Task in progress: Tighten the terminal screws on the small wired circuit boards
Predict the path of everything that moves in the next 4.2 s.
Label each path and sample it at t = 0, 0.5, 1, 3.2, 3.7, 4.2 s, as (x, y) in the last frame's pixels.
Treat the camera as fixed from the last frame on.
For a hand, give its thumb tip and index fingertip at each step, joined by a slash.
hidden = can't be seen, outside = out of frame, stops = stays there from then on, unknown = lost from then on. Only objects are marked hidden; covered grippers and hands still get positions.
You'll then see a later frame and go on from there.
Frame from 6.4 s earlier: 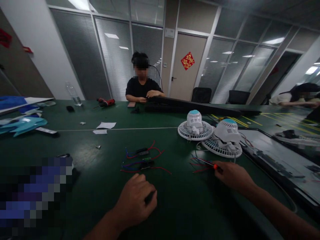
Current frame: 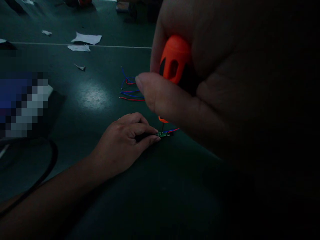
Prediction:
orange and black screwdriver: hidden hidden (169, 85) (169, 83) hidden (181, 84)

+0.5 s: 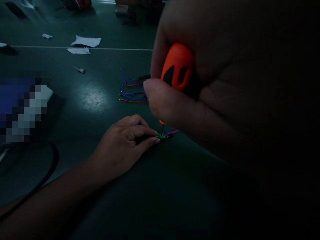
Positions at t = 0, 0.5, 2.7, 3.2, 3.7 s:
orange and black screwdriver: hidden (168, 89) (168, 87) hidden (180, 88)

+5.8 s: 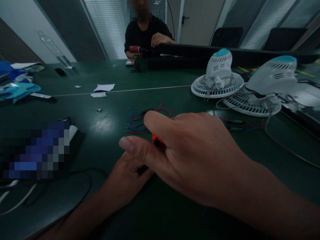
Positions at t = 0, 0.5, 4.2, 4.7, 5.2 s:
right hand: (135, 138)/(156, 143) (155, 139)/(154, 136) (149, 138)/(152, 142) (154, 139)/(151, 142) (151, 138)/(149, 140)

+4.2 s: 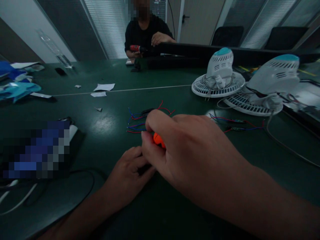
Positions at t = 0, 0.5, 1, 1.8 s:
right hand: (150, 138)/(152, 141) (155, 139)/(152, 141) (152, 138)/(150, 140) (138, 140)/(154, 142)

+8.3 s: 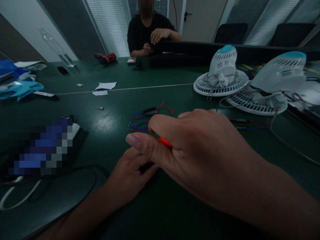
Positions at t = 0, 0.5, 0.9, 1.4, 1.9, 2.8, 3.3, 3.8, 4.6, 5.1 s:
orange and black screwdriver: (165, 142) (164, 138) (163, 141) (166, 138) (165, 138) (164, 140) (164, 136) (165, 139) (164, 133) (170, 136)
right hand: (136, 138)/(164, 151) (158, 137)/(150, 132) (130, 138)/(161, 145) (159, 143)/(157, 135) (150, 136)/(164, 144) (148, 140)/(162, 146) (155, 140)/(155, 129) (138, 138)/(166, 144) (147, 134)/(162, 137) (159, 132)/(164, 141)

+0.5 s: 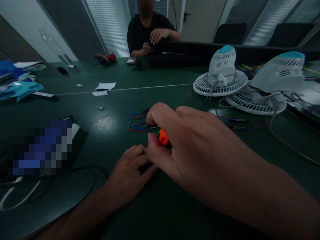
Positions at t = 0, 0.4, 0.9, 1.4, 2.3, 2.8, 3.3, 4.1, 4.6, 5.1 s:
right hand: (157, 137)/(149, 132) (129, 138)/(160, 145) (158, 143)/(157, 135) (149, 136)/(163, 144) (147, 140)/(161, 145) (154, 140)/(154, 129) (137, 138)/(165, 144) (147, 134)/(162, 137) (159, 132)/(163, 141) (143, 138)/(166, 147)

